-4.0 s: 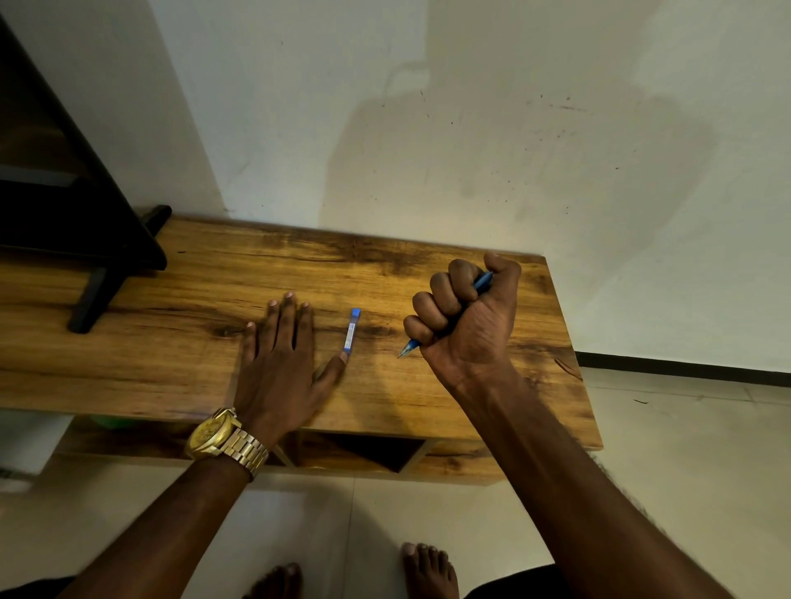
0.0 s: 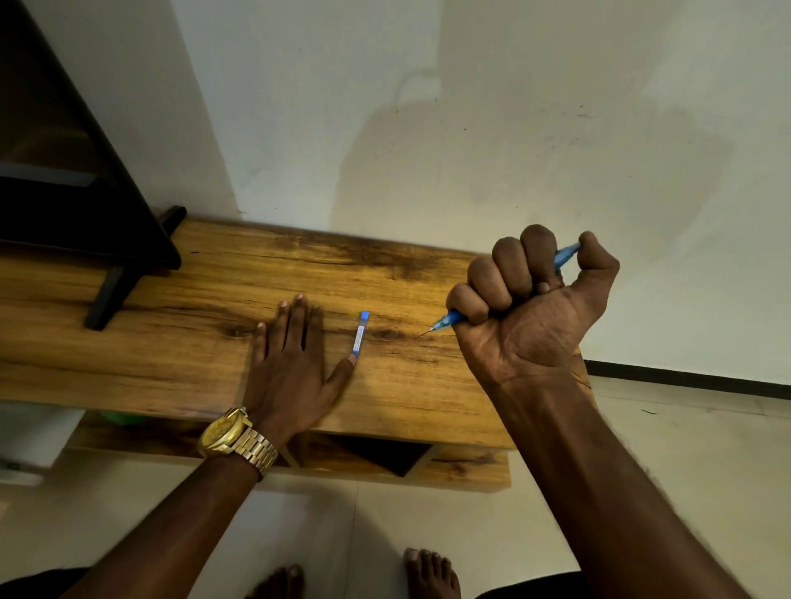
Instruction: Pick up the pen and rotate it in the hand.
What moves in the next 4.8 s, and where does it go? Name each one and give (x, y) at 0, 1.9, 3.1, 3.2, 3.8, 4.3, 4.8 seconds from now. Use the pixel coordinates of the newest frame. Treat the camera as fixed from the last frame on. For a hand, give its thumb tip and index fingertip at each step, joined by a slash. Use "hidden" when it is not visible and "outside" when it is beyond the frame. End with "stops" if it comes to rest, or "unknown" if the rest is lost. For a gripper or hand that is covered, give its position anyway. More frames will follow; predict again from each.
blue mechanical pencil (pen): hidden (501, 289) (479, 323) (477, 325) (458, 333) (428, 299) (411, 339)
left hand: (349, 354)/(313, 305) (352, 352)/(314, 301) (389, 355)/(367, 355) (391, 358)/(370, 356) (399, 360)/(374, 359) (384, 337)/(366, 341) (344, 341)/(329, 299)

